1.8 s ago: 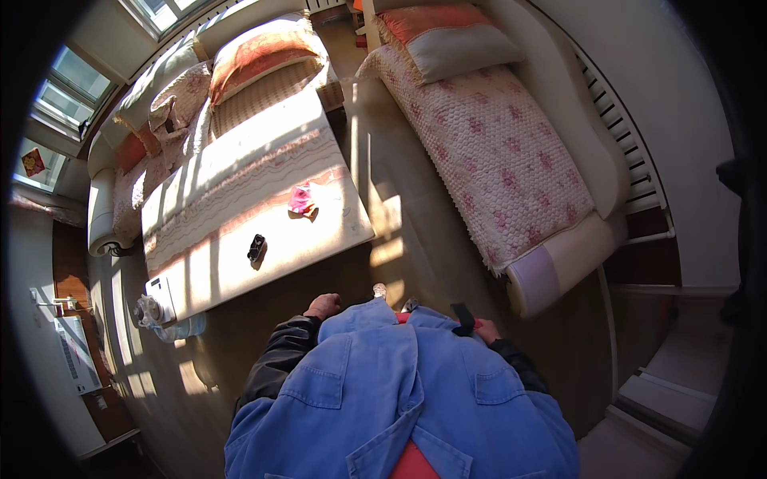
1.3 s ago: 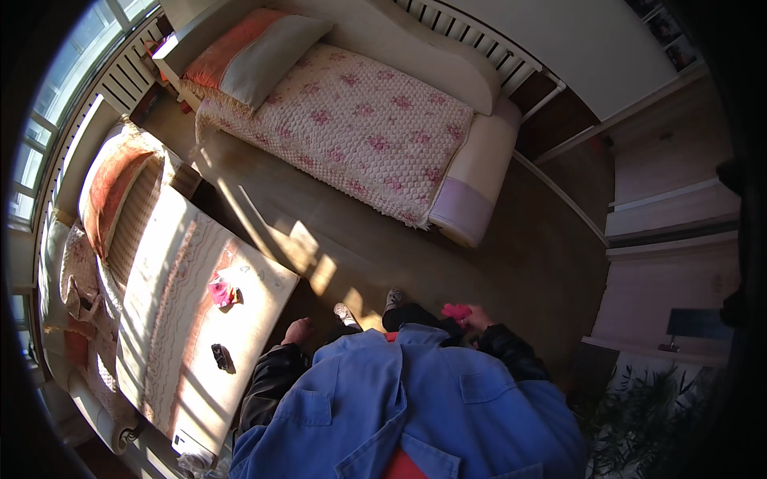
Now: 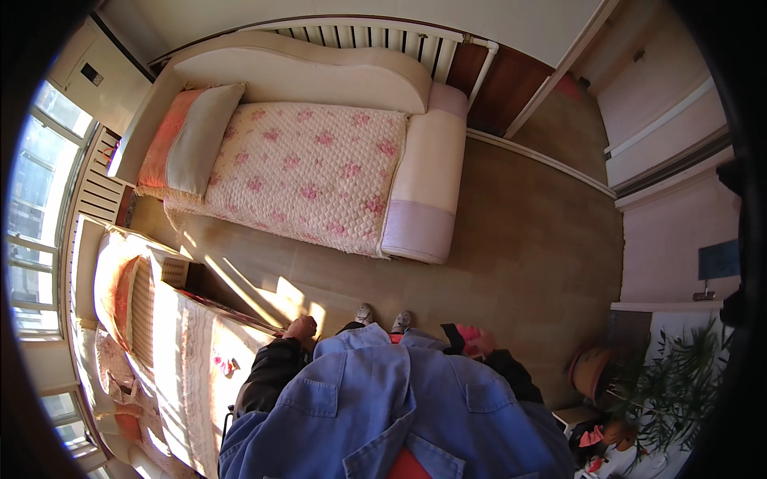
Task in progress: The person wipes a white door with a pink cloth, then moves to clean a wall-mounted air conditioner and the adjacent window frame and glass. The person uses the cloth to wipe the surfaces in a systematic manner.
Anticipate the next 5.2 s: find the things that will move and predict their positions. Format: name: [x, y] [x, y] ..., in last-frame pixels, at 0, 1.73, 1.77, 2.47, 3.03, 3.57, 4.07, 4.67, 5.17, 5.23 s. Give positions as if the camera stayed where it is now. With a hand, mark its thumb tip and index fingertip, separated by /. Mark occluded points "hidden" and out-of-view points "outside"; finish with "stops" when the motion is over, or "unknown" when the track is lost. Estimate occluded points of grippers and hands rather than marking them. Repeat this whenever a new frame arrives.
pink cloth: [469, 338] [505, 280] [507, 275] [559, 207] [582, 156] [594, 50] [568, 96] [642, 174] [686, 236] [691, 239]
left hand: [314, 329]/[311, 328] [368, 286]/[367, 286] [385, 277]/[385, 276] [554, 194]/[554, 198] [571, 137]/[560, 138] [510, 108]/[507, 110] [562, 90]/[560, 91] [640, 170]/[640, 170] [642, 178]/[640, 180] [643, 179]/[641, 180]
right hand: [467, 342]/[466, 332] [508, 287]/[508, 275] [511, 282]/[510, 270] [576, 206]/[565, 200] [587, 147]/[582, 144] [599, 48]/[594, 43] [576, 92]/[572, 91] [646, 175]/[643, 174] [689, 235]/[689, 240] [693, 238]/[693, 243]

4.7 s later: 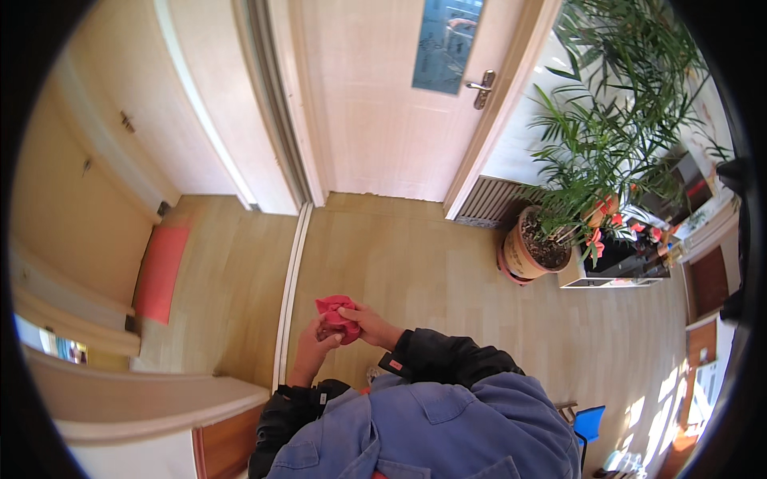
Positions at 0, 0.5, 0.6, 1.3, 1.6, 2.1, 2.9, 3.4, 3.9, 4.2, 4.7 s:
pink cloth: [338, 319] [424, 158] [427, 141] [491, 45] [469, 32] outside outside outside outside outside [329, 2]
left hand: [337, 335]/[330, 316] [318, 248]/[317, 246] [315, 237]/[314, 236] [303, 202]/[302, 202] [308, 188]/[305, 188] [317, 167]/[314, 170] [323, 157]/[319, 159] [315, 164]/[312, 167] [303, 174]/[301, 178] [293, 188]/[292, 193] [299, 192]/[295, 195]
right hand: [340, 307]/[332, 300] [425, 151]/[427, 147] [427, 134]/[430, 131] [487, 51]/[499, 44] [457, 38]/[468, 29] outside outside outside outside outside [331, 1]/outside

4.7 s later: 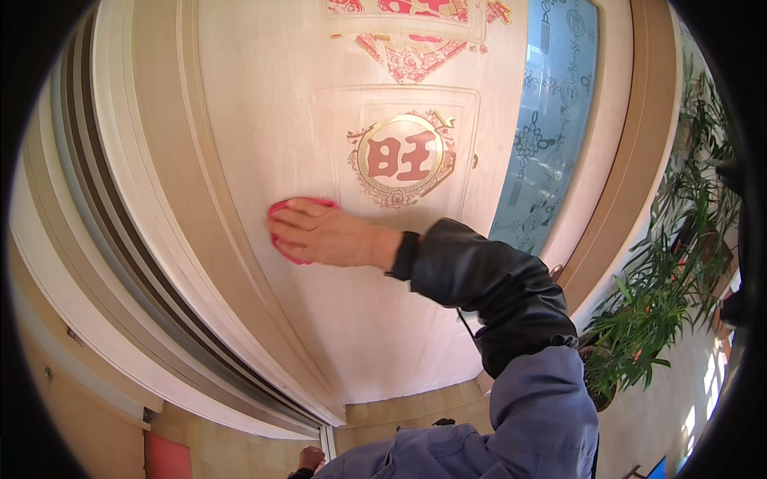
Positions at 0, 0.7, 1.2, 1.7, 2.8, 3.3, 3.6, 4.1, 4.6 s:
pink cloth: [300, 229] [323, 205] [387, 223] [502, 198] [530, 227] [496, 296] [474, 296] [326, 321] [360, 315]
left hand: [325, 454]/[322, 456] [324, 467]/[321, 472] [318, 464]/[318, 466] [334, 455]/[331, 457] [360, 470]/[360, 471] outside outside outside outside
right hand: [304, 227]/[289, 221] [336, 216]/[313, 198] [393, 237]/[380, 221] [498, 211]/[504, 189] [499, 256]/[500, 241] [482, 303]/[503, 291] [461, 302]/[483, 289] [324, 334]/[306, 325] [357, 328]/[349, 314]

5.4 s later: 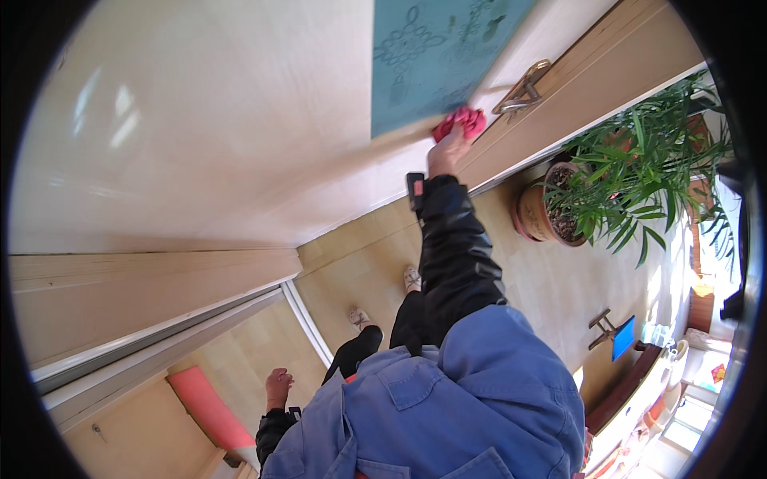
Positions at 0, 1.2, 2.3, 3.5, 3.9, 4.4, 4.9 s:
pink cloth: [460, 125] [466, 98] [488, 82] [483, 87] [472, 136] [469, 136] [444, 131]
left hand: [289, 375]/[287, 371] [316, 331]/[314, 325] [304, 312]/[304, 307] [306, 292]/[304, 285] [312, 293]/[309, 287] [310, 304]/[308, 297] [318, 309]/[315, 303]
right hand: [456, 117]/[464, 115] [456, 103]/[475, 95] [480, 94]/[492, 87] [480, 91]/[490, 89] [466, 130]/[476, 125] [470, 129]/[478, 127] [445, 134]/[450, 130]

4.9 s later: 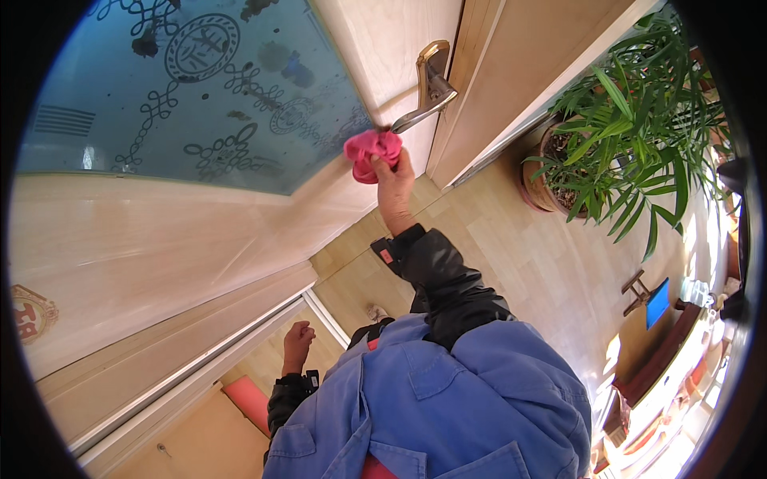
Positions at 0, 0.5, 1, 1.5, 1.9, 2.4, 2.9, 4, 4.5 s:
pink cloth: [372, 153] [365, 130] [373, 92] [373, 108] [346, 138] [409, 137] [410, 134] [272, 241] [303, 231]
left hand: [310, 330]/[309, 324] [314, 329]/[312, 322] [314, 330]/[312, 324] [306, 331]/[304, 324] [311, 331]/[309, 324] [324, 345]/[321, 339] [336, 361]/[333, 356] [320, 404]/[317, 399] [324, 398]/[322, 392]
right hand: [372, 158]/[379, 149] [372, 125]/[378, 111] [366, 111]/[378, 111] [376, 113]/[382, 114] [355, 159]/[358, 154] [399, 135]/[407, 132] [396, 138]/[403, 126] [259, 250]/[271, 236] [306, 228]/[303, 231]

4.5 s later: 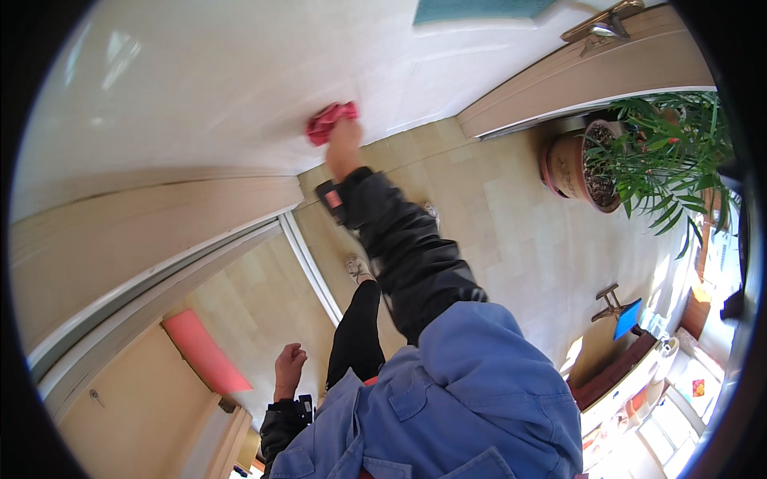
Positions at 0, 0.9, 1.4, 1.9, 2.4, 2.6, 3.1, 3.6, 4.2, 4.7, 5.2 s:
pink cloth: [332, 121] [286, 162] [408, 112] [434, 109] [259, 179] [226, 190] [221, 241] [76, 290] [70, 291] [62, 292] [54, 293]
left hand: [303, 353]/[300, 345] [305, 366]/[301, 359] [321, 349]/[317, 342] [337, 344]/[332, 337] [332, 374]/[327, 368] [324, 363]/[319, 356] [302, 351]/[296, 343] [302, 358]/[295, 351] [306, 358]/[299, 351] [245, 344]/[239, 335] [243, 338]/[238, 329]
right hand: [338, 118]/[331, 122] [281, 173]/[282, 168] [410, 124]/[413, 123] [432, 119]/[434, 115] [254, 189]/[252, 181] [222, 202]/[221, 188] [212, 247]/[204, 237] [107, 316]/[90, 316] [93, 304]/[79, 300] unknown

